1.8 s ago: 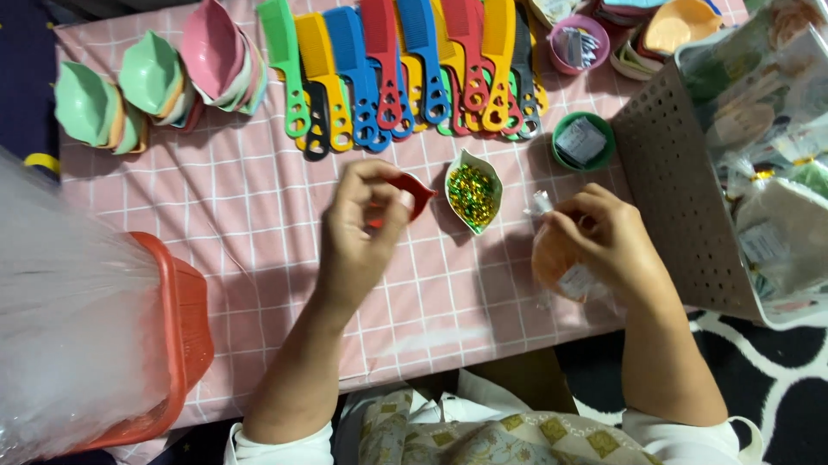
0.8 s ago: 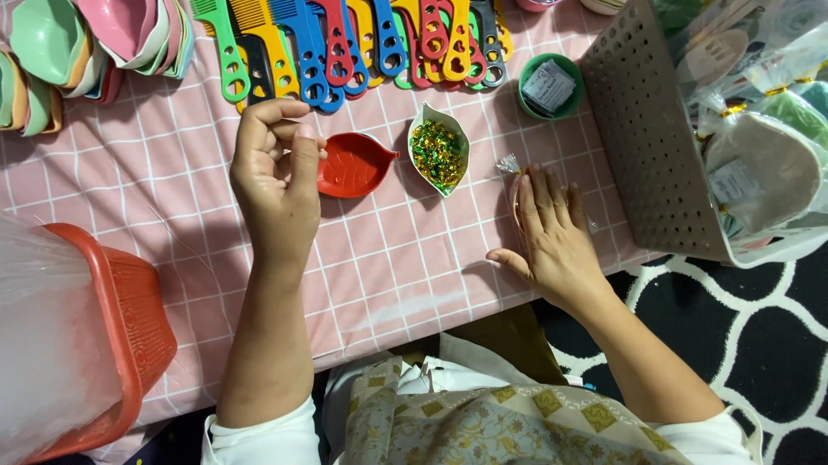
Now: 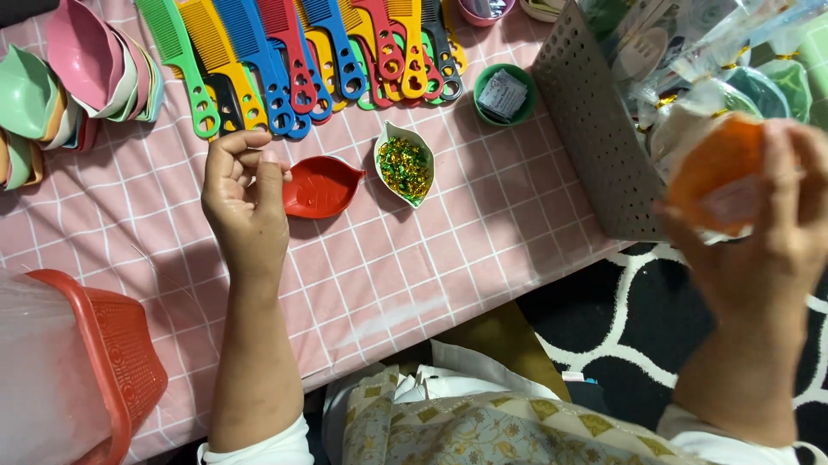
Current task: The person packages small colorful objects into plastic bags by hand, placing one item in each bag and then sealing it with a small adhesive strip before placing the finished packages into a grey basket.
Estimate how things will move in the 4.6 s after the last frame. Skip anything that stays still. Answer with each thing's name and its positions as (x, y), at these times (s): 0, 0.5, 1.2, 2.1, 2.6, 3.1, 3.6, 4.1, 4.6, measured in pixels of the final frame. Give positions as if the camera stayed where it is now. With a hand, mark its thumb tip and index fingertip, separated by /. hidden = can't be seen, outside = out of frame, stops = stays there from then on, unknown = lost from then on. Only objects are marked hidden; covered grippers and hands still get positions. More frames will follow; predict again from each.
bagged orange leaf dish: (722, 178) (739, 160) (697, 135) (648, 155) (656, 161) (703, 124) (668, 112) (665, 122) (694, 133)
bunch of bagged leaf dishes: (737, 106) (737, 106) (737, 106) (737, 106) (746, 140) (802, 116) (768, 138) (765, 143) (790, 132)
grey perforated basket: (653, 123) (653, 123) (653, 123) (653, 123) (653, 123) (653, 123) (653, 123) (653, 123) (669, 135)
left hand: (267, 154)/(266, 143) (271, 153)/(271, 142) (395, 182)/(400, 168) (607, 219)/(616, 190) (732, 150)/(660, 91) (770, 148)/(713, 57) (722, 102)/(680, 47) (699, 162)/(639, 72) (739, 175)/(643, 89)
right hand: (659, 195)/(772, 128) (702, 191)/(732, 129) (675, 157)/(751, 91) (644, 219)/(698, 142) (761, 149)/(759, 127) (766, 154)/outside (738, 172)/(823, 111) (717, 210)/(720, 172) (739, 191)/(737, 150)

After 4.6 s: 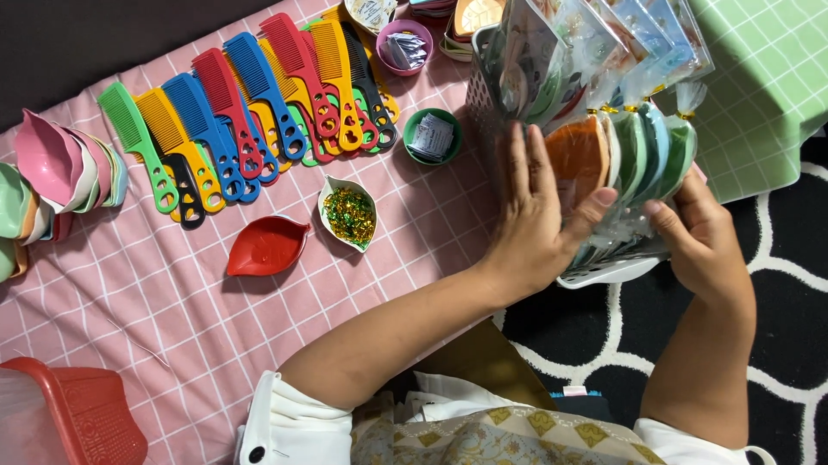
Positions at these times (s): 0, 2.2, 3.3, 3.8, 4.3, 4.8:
red leaf dish: (268, 247) (268, 247) (269, 239) (251, 151) (248, 208) (282, 242)
grey perforated basket: (582, 155) (530, 164) stops
small clear plastic bag: hidden outside (190, 281) (244, 293) (263, 277) (290, 283)
left hand: (606, 201)/(534, 123) outside (101, 246)/(135, 232) (210, 236)/(221, 228) (224, 242)/(222, 197) (260, 239)/(275, 216)

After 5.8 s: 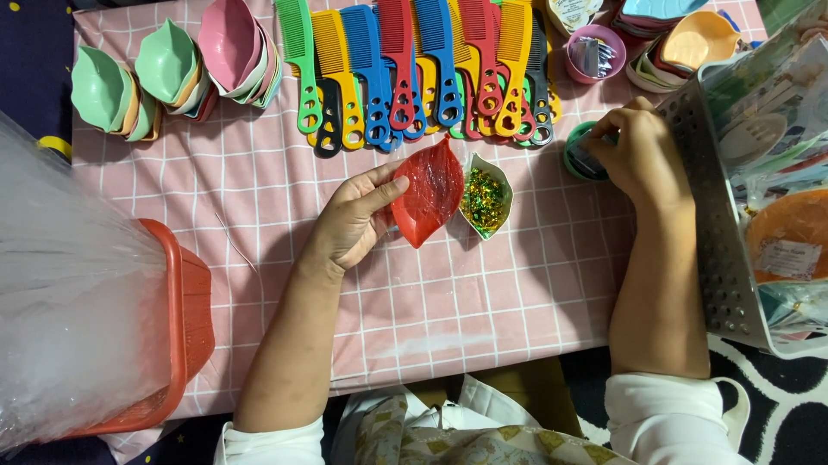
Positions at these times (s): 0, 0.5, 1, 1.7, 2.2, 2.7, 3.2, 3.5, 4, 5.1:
red leaf dish: (428, 192) (431, 194) (438, 202) (432, 201) (425, 197) (421, 227) (417, 218) (444, 226) (482, 150) (491, 145)
small clear plastic bag: (428, 213) (430, 215) (432, 227) (429, 224) (426, 223) (426, 227) (424, 201) (449, 189) (479, 108) (473, 124)
small white paper label: hidden (609, 114) (494, 133) (438, 175) (431, 194) (427, 223) (418, 219) (453, 214) (469, 165) (458, 162)
left hand: (405, 185)/(414, 162) (409, 185)/(419, 165) (423, 199)/(430, 169) (422, 190)/(426, 164) (415, 181)/(420, 161) (412, 178)/(421, 161) (391, 166)/(413, 144) (391, 148)/(403, 123) (410, 43)/(417, 31) (437, 69)/(442, 56)
right hand: (586, 144)/(592, 139) (630, 103)/(620, 101) (507, 126)/(506, 124) (459, 154)/(446, 152) (442, 164)/(442, 149) (436, 176)/(430, 155) (458, 159)/(461, 104) (481, 149)/(479, 142) (549, 42)/(551, 51) (483, 66)/(501, 54)

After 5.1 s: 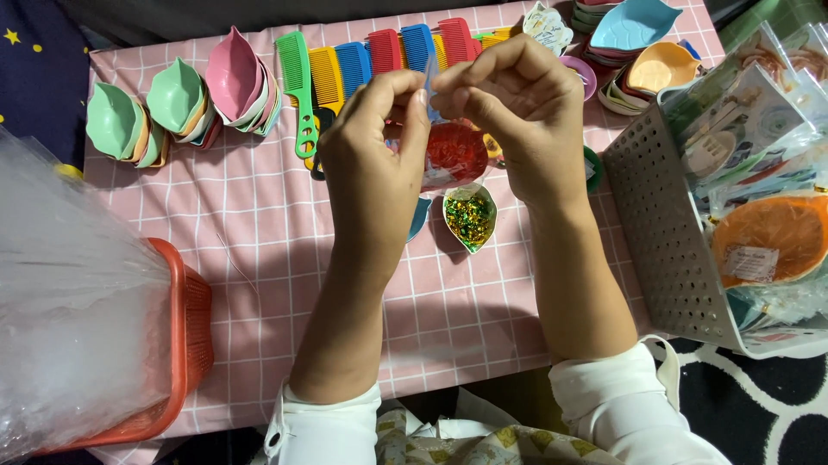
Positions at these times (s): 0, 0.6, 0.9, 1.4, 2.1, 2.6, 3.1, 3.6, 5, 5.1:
red leaf dish: (452, 155) (456, 159) (451, 149) (442, 162) (437, 153) (443, 146) (451, 141) (448, 142) (436, 144) (437, 145)
left hand: (416, 96)/(420, 85) (436, 111)/(432, 105) (421, 104)/(424, 104) (413, 92)/(412, 102) (419, 101)/(415, 97) (410, 92)/(406, 106) (426, 98)/(428, 96) (434, 101)/(431, 99) (422, 98)/(418, 101) (426, 99)/(421, 105)
right hand: (454, 92)/(468, 83) (458, 94)/(477, 72) (444, 103)/(459, 32) (434, 96)/(425, 92) (444, 93)/(424, 86) (438, 101)/(435, 85) (449, 96)/(443, 87) (459, 90)/(437, 84) (452, 99)/(453, 95) (451, 101)/(452, 98)

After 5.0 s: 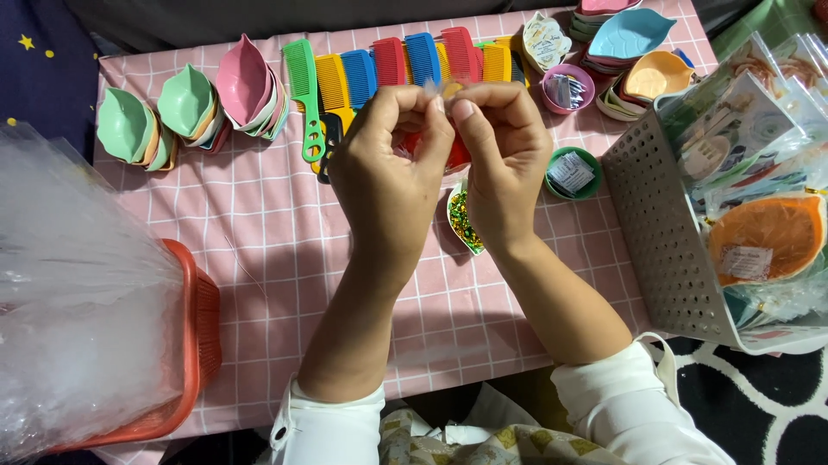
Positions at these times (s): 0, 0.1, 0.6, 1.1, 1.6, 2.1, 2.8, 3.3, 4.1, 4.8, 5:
red leaf dish: (446, 147) (448, 148) (450, 143) (454, 151) (454, 145) (469, 153) (473, 139) (476, 141) (474, 202) stops
small clear plastic bag: (448, 139) (449, 141) (450, 138) (452, 142) (451, 144) (471, 146) (473, 136) (476, 138) (477, 192) stops
left hand: (434, 104)/(430, 107) (438, 105)/(433, 111) (433, 102)/(432, 104) (437, 103)/(437, 106) (431, 107)/(432, 108) (465, 116)/(467, 109) (466, 106)/(467, 97) (463, 119)/(462, 83) (477, 130)/(505, 116) (478, 122)/(513, 125) (487, 135)/(519, 138)
right hand: (463, 105)/(463, 102) (462, 107)/(462, 104) (462, 102)/(445, 100) (461, 104)/(458, 98) (451, 110)/(442, 97) (482, 119)/(481, 119) (475, 113)/(478, 79) (479, 116)/(483, 106) (501, 120)/(499, 112) (509, 116)/(501, 113) (512, 119)/(506, 120)

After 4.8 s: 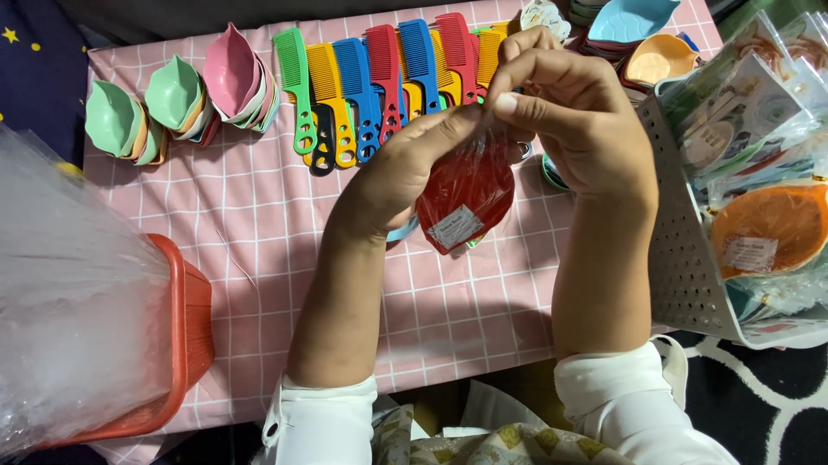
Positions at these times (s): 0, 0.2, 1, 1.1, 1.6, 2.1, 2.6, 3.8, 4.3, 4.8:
red leaf dish: (466, 195) (463, 194) (428, 172) (430, 174) (437, 181) (433, 187) (458, 179) (420, 122) (458, 171) (477, 169)
small clear plastic bag: (468, 185) (467, 184) (430, 160) (433, 162) (441, 171) (437, 177) (491, 167) (433, 116) (458, 160) (480, 162)
small white paper label: (455, 227) (450, 228) (431, 200) (434, 203) (437, 210) (424, 210) hidden hidden (471, 192) (495, 195)
green metallic twist tie: hidden hidden hidden hidden hidden (488, 192) (548, 123) (485, 73) (452, 124) (470, 107)
left hand: (469, 108)/(506, 111) (478, 121)/(511, 124) (415, 72)/(447, 97) (421, 75)/(449, 99) (431, 79)/(455, 105) (447, 97)/(469, 119) (522, 164)/(520, 163) (450, 81)/(460, 93) (456, 90)/(464, 124) (461, 112)/(470, 101)
right hand: (500, 101)/(493, 98) (503, 103)/(498, 105) (479, 132)/(475, 130) (483, 163)/(475, 157) (468, 222)/(465, 212) (496, 194)/(494, 197) (567, 119)/(553, 120) (509, 71)/(517, 77) (474, 118)/(474, 116) (480, 101)/(482, 102)

